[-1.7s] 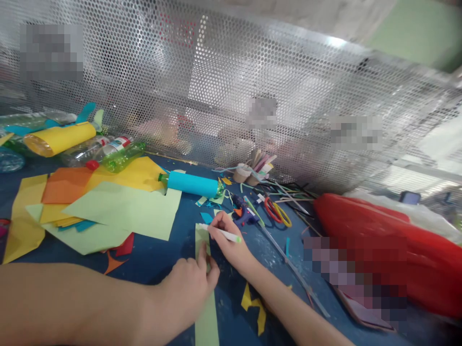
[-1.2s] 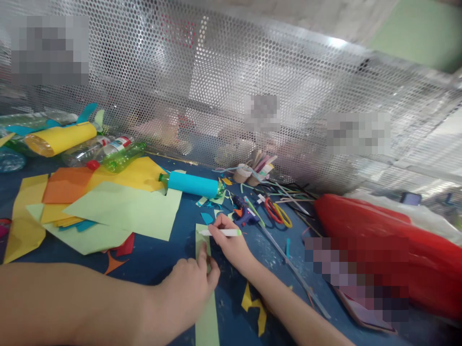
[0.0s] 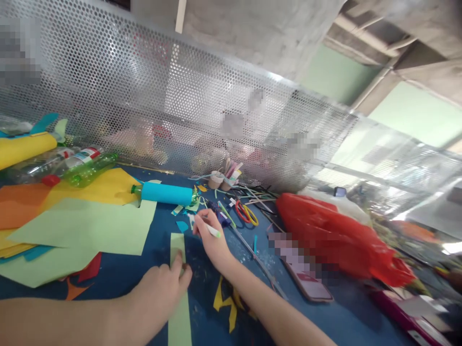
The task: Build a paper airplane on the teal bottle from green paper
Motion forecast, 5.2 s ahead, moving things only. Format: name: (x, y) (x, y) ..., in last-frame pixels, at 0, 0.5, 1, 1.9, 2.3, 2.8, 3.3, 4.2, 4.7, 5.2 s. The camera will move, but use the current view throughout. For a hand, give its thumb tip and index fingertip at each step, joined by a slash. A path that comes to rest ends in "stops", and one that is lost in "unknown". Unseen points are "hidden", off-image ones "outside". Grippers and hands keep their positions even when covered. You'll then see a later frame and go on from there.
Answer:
light green paper strip: (180, 312) (180, 312) (180, 312) (180, 312) (180, 312) (180, 312) (180, 312) (180, 312) (201, 275) (207, 277)
white marker pen: (209, 228) (226, 211) (216, 222) (214, 226) (207, 227) (202, 227) (229, 222) (237, 213) (242, 209) (242, 209)
red and yellow scissors: (242, 210) (242, 210) (242, 210) (242, 210) (242, 210) (242, 210) (242, 210) (239, 207) (231, 191) hidden
left hand: (166, 283)/(185, 266) (177, 235)/(179, 234) (179, 224)/(181, 222) (192, 230)/(191, 226) (194, 230)/(194, 228) (192, 228)/(191, 227) (190, 239)/(183, 219) (183, 234)/(186, 213) (187, 224)/(183, 217) (188, 223)/(188, 215)
right hand: (197, 214)/(197, 219) (229, 216)/(227, 212) (225, 224)/(215, 222) (212, 230)/(206, 230) (207, 230)/(202, 232) (200, 230)/(193, 230) (233, 232)/(234, 228) (246, 211)/(248, 209) (222, 197)/(225, 196) unknown

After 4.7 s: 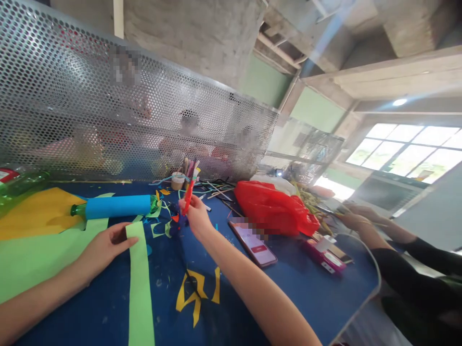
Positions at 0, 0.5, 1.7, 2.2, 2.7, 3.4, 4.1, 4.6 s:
light green paper strip: (140, 286) (138, 287) (137, 290) (135, 296) (134, 251) (123, 285) (130, 292) (122, 298)
red and yellow scissors: (189, 190) hidden hidden (142, 246) (146, 241) (150, 237) (169, 224) (170, 221)
left hand: (141, 235)/(140, 228) (141, 233)/(144, 225) (143, 238)/(146, 229) (142, 239)/(141, 231) (139, 235)/(142, 229) (134, 217)/(140, 212) (137, 225)/(142, 222) (140, 233)/(139, 235)

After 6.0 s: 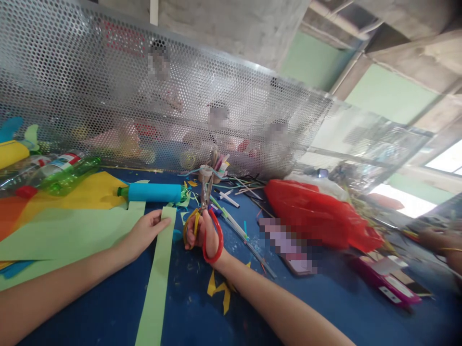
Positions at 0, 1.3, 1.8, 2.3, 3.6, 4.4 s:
light green paper strip: (158, 279) (159, 277) (160, 277) (162, 261) (188, 228) (184, 230)
red and yellow scissors: (203, 210) (204, 211) (205, 211) (188, 221) (204, 207) (202, 207)
left hand: (174, 219)/(173, 222) (176, 220)/(174, 221) (176, 220)/(175, 220) (172, 197)/(175, 198) (197, 180)/(200, 181) (194, 182)/(198, 182)
right hand: (206, 208)/(190, 227) (205, 208)/(189, 226) (204, 208)/(189, 226) (185, 226)/(179, 236) (201, 206)/(197, 226) (200, 207)/(199, 229)

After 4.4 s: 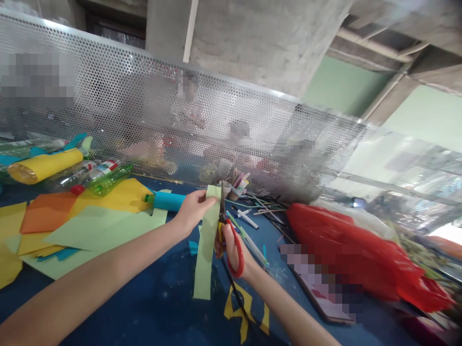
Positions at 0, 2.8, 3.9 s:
light green paper strip: (206, 242) (191, 244) (172, 222)
left hand: (220, 197)/(222, 197) (211, 198)/(212, 202) (203, 195)/(205, 194)

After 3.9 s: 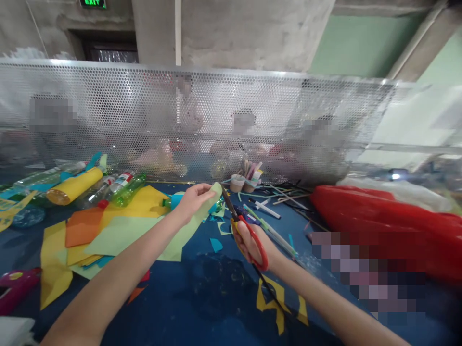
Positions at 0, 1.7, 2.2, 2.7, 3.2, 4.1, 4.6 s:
light green paper strip: (191, 224) (188, 198) (189, 201) (190, 203) (189, 204) (186, 196) (185, 196)
left hand: (217, 193)/(219, 192) (217, 191)/(219, 191) (222, 195)/(224, 193) (224, 196)/(227, 197) (224, 196)/(227, 196) (217, 192)/(218, 195) (214, 190)/(214, 193)

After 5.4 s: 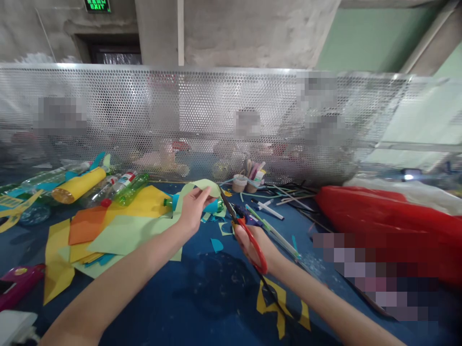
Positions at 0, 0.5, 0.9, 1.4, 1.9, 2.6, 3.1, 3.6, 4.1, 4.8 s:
light green paper strip: (183, 192) (183, 192) (186, 192) (189, 192) (194, 192) (189, 193) (189, 193) (196, 203) (206, 202) (207, 230)
red and yellow scissors: (238, 221) (236, 221) (238, 221) (238, 221) (241, 220) (239, 221) (241, 217) (261, 207) (242, 217) (245, 213)
left hand: (213, 187)/(214, 190) (214, 187)/(214, 190) (216, 190)/(217, 192) (217, 191)/(219, 193) (219, 193)/(221, 195) (218, 193)/(219, 197) (220, 194)/(220, 199) (232, 211)/(233, 212) (204, 181)/(210, 181) (225, 195)/(228, 198)
right hand: (233, 223)/(242, 243) (231, 224)/(241, 248) (231, 224)/(234, 253) (232, 223)/(235, 251) (233, 223)/(236, 251) (234, 222)/(241, 243) (234, 219)/(241, 240) (233, 219)/(250, 220) (220, 238)/(234, 236) (243, 214)/(231, 229)

